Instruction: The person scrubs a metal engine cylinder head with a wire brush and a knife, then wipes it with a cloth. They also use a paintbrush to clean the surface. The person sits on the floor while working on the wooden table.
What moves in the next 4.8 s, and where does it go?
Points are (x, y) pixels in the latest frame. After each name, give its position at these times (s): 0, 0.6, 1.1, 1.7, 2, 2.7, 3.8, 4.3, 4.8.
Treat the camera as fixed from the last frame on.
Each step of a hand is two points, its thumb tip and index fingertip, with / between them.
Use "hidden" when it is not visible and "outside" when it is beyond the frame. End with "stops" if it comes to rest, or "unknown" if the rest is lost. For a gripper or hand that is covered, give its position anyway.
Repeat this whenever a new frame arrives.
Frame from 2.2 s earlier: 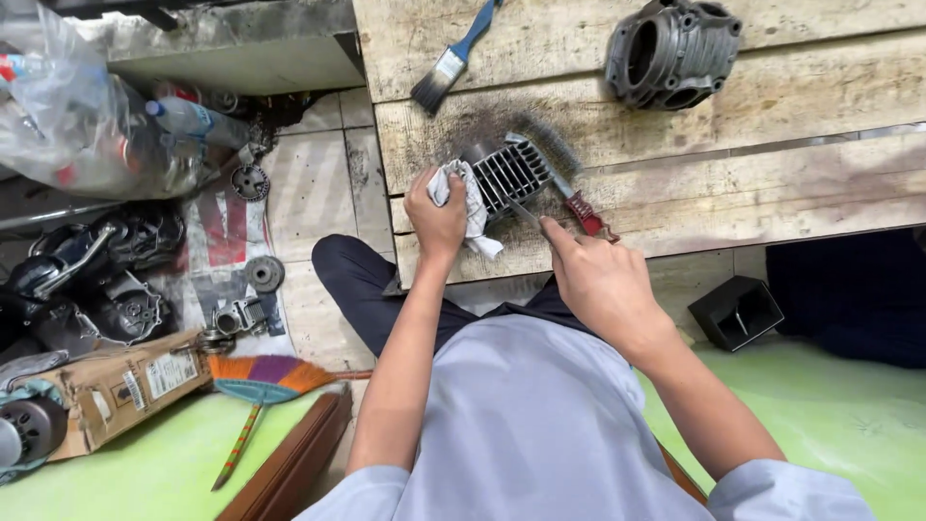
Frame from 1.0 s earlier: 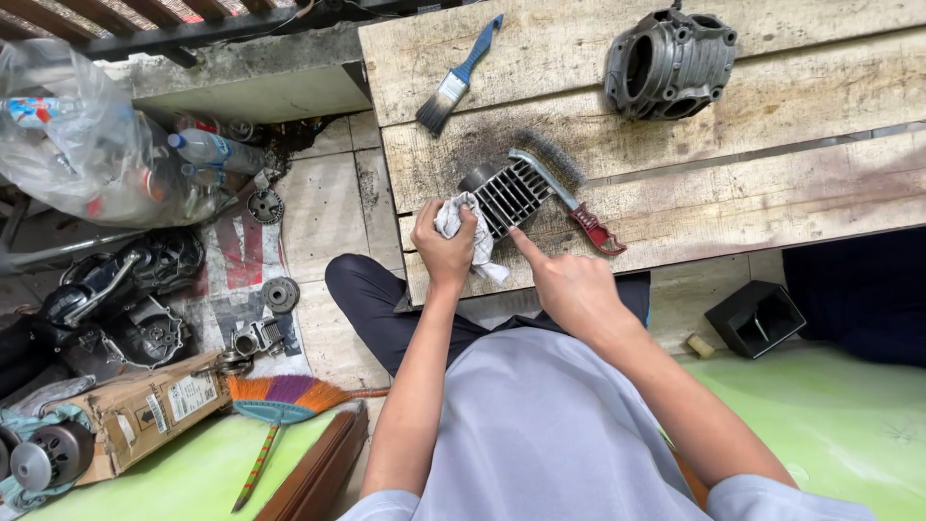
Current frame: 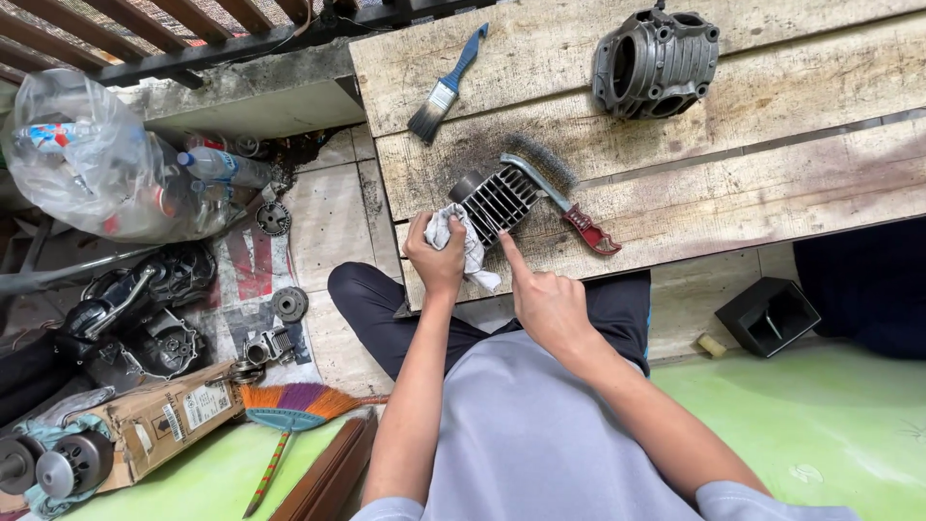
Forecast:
knife with brown handle: (498, 227) (495, 225) (495, 226) (502, 232) (499, 225) (492, 235) (499, 226) (497, 248) (491, 241)
right hand: (520, 276)/(500, 231) (540, 258)/(517, 231) (535, 262)/(510, 237) (524, 289)/(505, 237) (528, 268)/(508, 237) (521, 272)/(507, 248) (519, 260)/(510, 242) (519, 296)/(504, 252) (517, 288)/(497, 243)

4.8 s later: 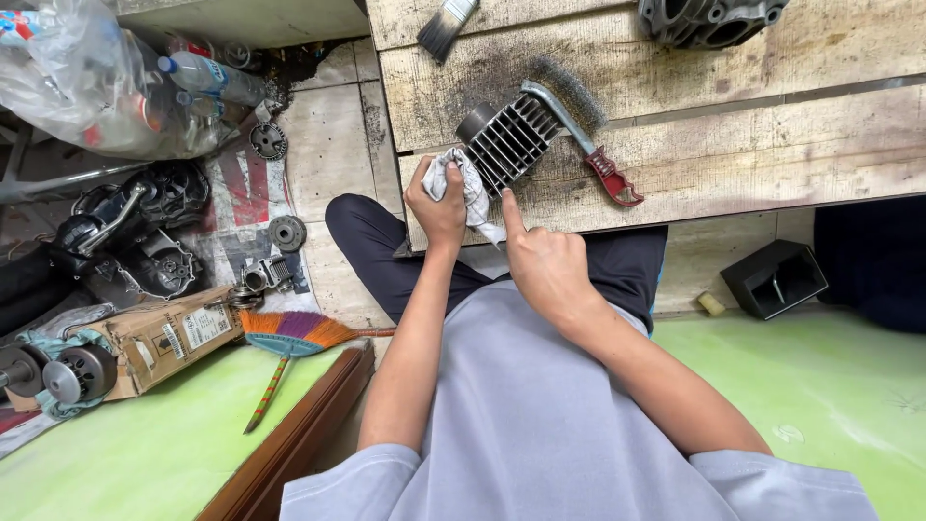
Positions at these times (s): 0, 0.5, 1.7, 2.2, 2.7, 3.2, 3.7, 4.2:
finned metal engine cylinder: (506, 143) (506, 145) (505, 149) (511, 151) (499, 137) (503, 147) (486, 158) (504, 146)
white cloth rag: (463, 185) (462, 190) (433, 246) (437, 253) (409, 237) stops
knife with brown handle: (502, 185) (497, 187) (646, 130) (623, 133) (580, 137) stops
blue-handled paintbrush: (456, 13) (456, 13) (456, 13) (476, 4) outside (447, 68) (451, 112) (439, 64)
left hand: (458, 161)/(455, 180) (456, 165)/(454, 181) (404, 215)/(418, 200) (510, 208)/(456, 163) (478, 195)/(437, 128) (488, 185)/(444, 141) stops
right hand: (525, 239)/(508, 188) (524, 233)/(506, 198) (613, 160)/(625, 146) outside outside (493, 41)/(501, 23) (477, 107)/(479, 85) (458, 48)/(460, 40)

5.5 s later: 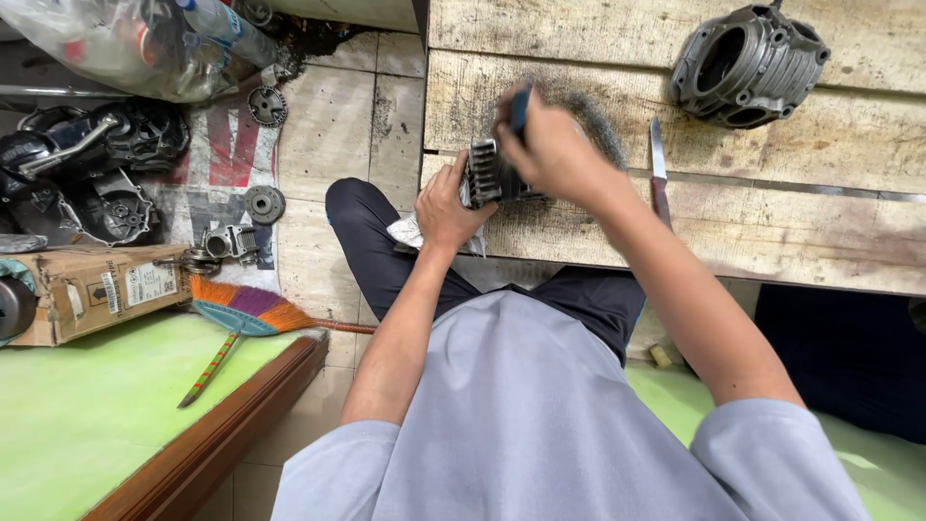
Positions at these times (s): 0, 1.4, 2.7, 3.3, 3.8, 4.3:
finned metal engine cylinder: (495, 174) (501, 159) (527, 168) (523, 166) (525, 165) (513, 171)
blue-handled paintbrush: (517, 126) (542, 167) (529, 60) (556, 87) (567, 66) (541, 112)
right hand: (507, 130)/(513, 109) (531, 158)/(532, 165) (514, 62)/(515, 55) (540, 84)/(547, 75) (554, 59)/(550, 75) (533, 127)/(534, 111)

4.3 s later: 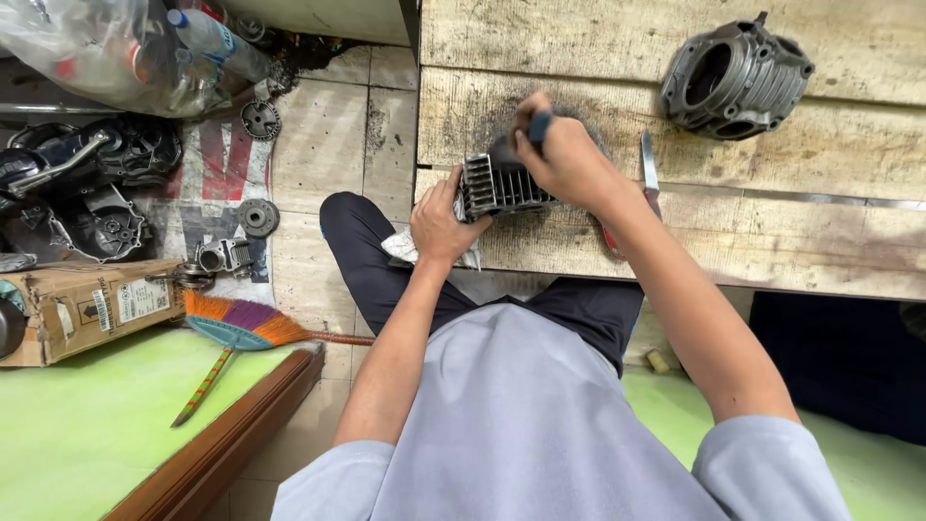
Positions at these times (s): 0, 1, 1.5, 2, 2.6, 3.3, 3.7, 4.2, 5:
blue-handled paintbrush: (532, 130) (594, 95) (556, 129) (624, 101) (596, 138) (648, 126) (691, 121) (621, 162) (521, 83)
right hand: (525, 143)/(526, 127) (581, 91)/(586, 73) (540, 135)/(549, 121) (602, 97)/(616, 74) (584, 131)/(583, 121) (638, 113)/(663, 105) (690, 104)/(720, 101) (608, 168)/(609, 161) (506, 71)/(511, 61)

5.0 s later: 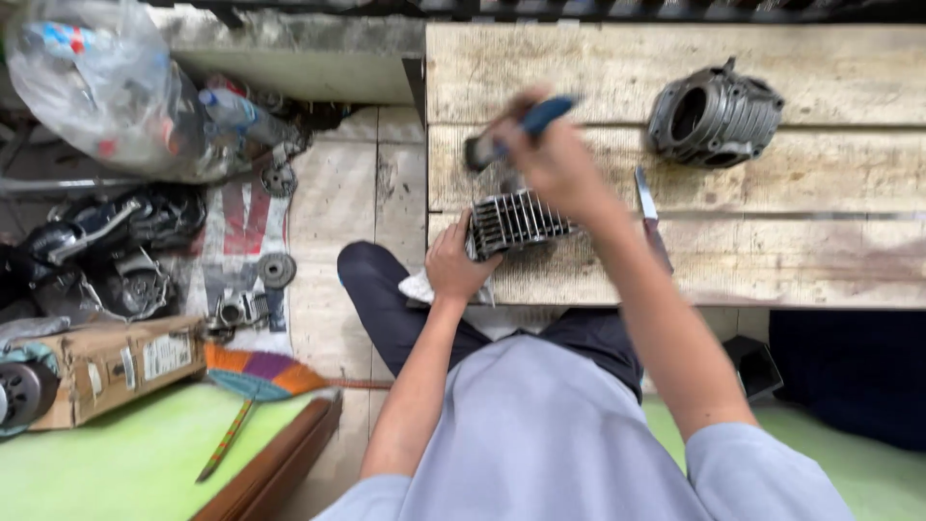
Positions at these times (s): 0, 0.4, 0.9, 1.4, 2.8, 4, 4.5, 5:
white cloth rag: (418, 287) (417, 287) (414, 281) (457, 288) (459, 282) (464, 291) stops
blue-handled paintbrush: (514, 133) (647, 168) (631, 171) (657, 192) (661, 245) (616, 180) (644, 174) (639, 193)
left hand: (497, 254)/(467, 207) (498, 255)/(465, 212) (490, 250)/(460, 207) (494, 253)/(465, 201) (496, 266)/(469, 209) (496, 279)/(461, 230) stops
right hand: (499, 124)/(503, 116) (640, 159)/(644, 147) (634, 156)/(637, 150) (656, 191)/(658, 184) (674, 247)/(674, 244) (609, 163)/(613, 160) (633, 158)/(639, 155) (625, 178)/(634, 172)

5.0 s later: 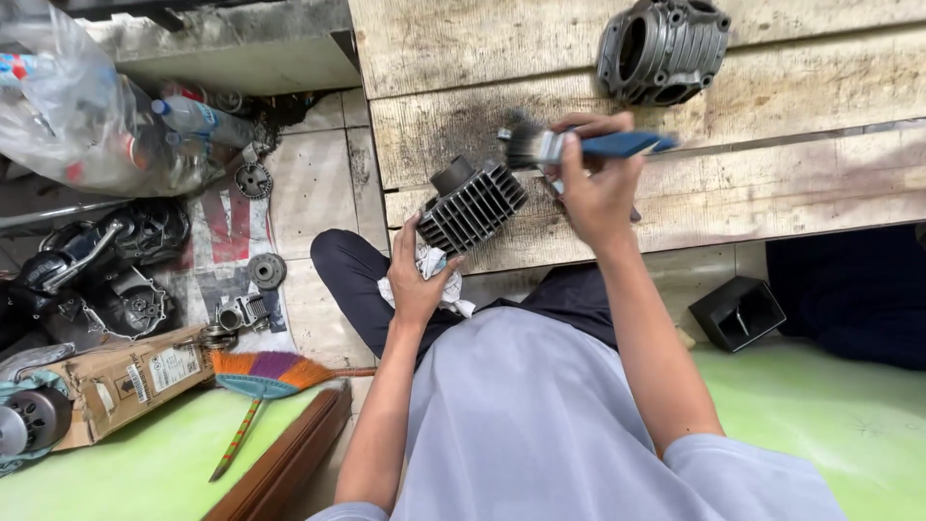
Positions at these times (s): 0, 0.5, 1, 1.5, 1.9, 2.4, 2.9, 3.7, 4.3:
finned metal engine cylinder: (472, 205) (460, 196) (461, 194) (473, 199) (465, 203) (469, 182) (462, 175) (462, 175) (462, 186)
white cloth rag: (433, 272) (429, 265) (430, 267) (442, 264) (438, 257) (428, 252) (364, 286) (347, 318) (360, 275)
knife with brown handle: (634, 213) (634, 213) (634, 213) (634, 213) (634, 213) (634, 213) (634, 213) (618, 187) (610, 173)
blue-handled paintbrush: (576, 146) (516, 164) (512, 139) (530, 158) (498, 173) (644, 143) (623, 181) (496, 88) (496, 88)
left hand: (467, 257)/(419, 213) (462, 242)/(412, 202) (463, 243)/(413, 206) (473, 247)/(428, 201) (470, 238)/(426, 192) (457, 229)/(417, 181) (331, 244)/(339, 241) (288, 309)/(319, 290) (466, 230)/(406, 178)
right hand: (565, 132)/(571, 124) (498, 170)/(496, 164) (501, 142)/(502, 136) (518, 152)/(523, 145) (490, 174)/(495, 167) (653, 127)/(662, 115) (627, 161)/(623, 162) (559, 64)/(573, 28) (616, 223)/(631, 211)

